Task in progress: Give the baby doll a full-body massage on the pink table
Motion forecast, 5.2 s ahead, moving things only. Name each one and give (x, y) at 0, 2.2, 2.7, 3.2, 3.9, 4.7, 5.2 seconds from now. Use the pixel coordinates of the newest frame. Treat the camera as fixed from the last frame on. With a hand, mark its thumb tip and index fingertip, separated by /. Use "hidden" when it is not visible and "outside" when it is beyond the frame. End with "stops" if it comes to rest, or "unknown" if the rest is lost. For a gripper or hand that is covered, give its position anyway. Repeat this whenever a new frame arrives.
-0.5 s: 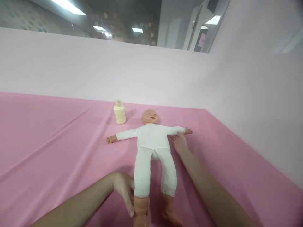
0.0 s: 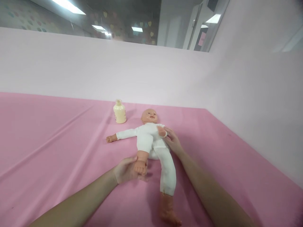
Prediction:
left hand: (138, 155)/(146, 165) (115, 206)/(131, 205) (116, 217)/(127, 219) (133, 155)/(139, 166) (131, 187)/(144, 190) (122, 201)/(135, 204) (135, 150)/(138, 161)
right hand: (164, 137)/(164, 129) (171, 132)/(170, 127) (176, 131)/(173, 128) (166, 135)/(166, 128) (165, 135)/(166, 129) (175, 130)/(175, 125) (164, 138)/(163, 131)

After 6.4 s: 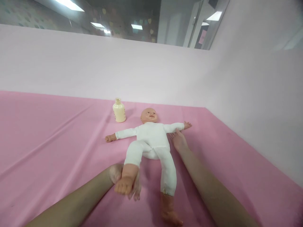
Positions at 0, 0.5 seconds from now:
right hand: (176, 129)/(174, 126) (163, 137)/(161, 130)

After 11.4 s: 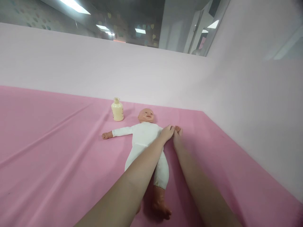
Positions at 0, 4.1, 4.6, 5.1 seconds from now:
left hand: (174, 127)/(174, 130) (177, 128)/(176, 131) (177, 128)/(176, 131) (157, 111)/(158, 113)

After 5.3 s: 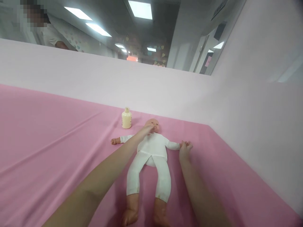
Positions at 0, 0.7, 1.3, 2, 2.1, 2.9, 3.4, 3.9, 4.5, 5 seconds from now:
left hand: (155, 126)/(156, 128) (122, 132)/(123, 131) (135, 142)/(137, 143) (142, 149)/(142, 146) stops

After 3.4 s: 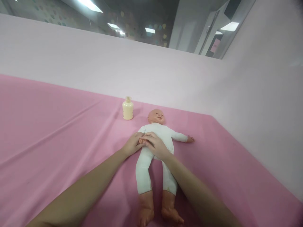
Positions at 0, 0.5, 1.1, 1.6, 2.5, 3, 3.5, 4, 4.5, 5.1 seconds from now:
left hand: (148, 142)/(147, 141) (147, 142)/(147, 140) (145, 141)/(146, 140) (147, 141)/(146, 140) (147, 143)/(148, 137) (145, 139)/(148, 138) (144, 138)/(149, 137) stops
right hand: (145, 142)/(141, 139) (147, 141)/(142, 138) (146, 142)/(142, 140) (146, 142)/(142, 140) (148, 141)/(144, 138) (148, 141)/(148, 140) (150, 139)/(148, 139) (149, 140)/(148, 138) (148, 140)/(147, 137) (148, 140)/(145, 137)

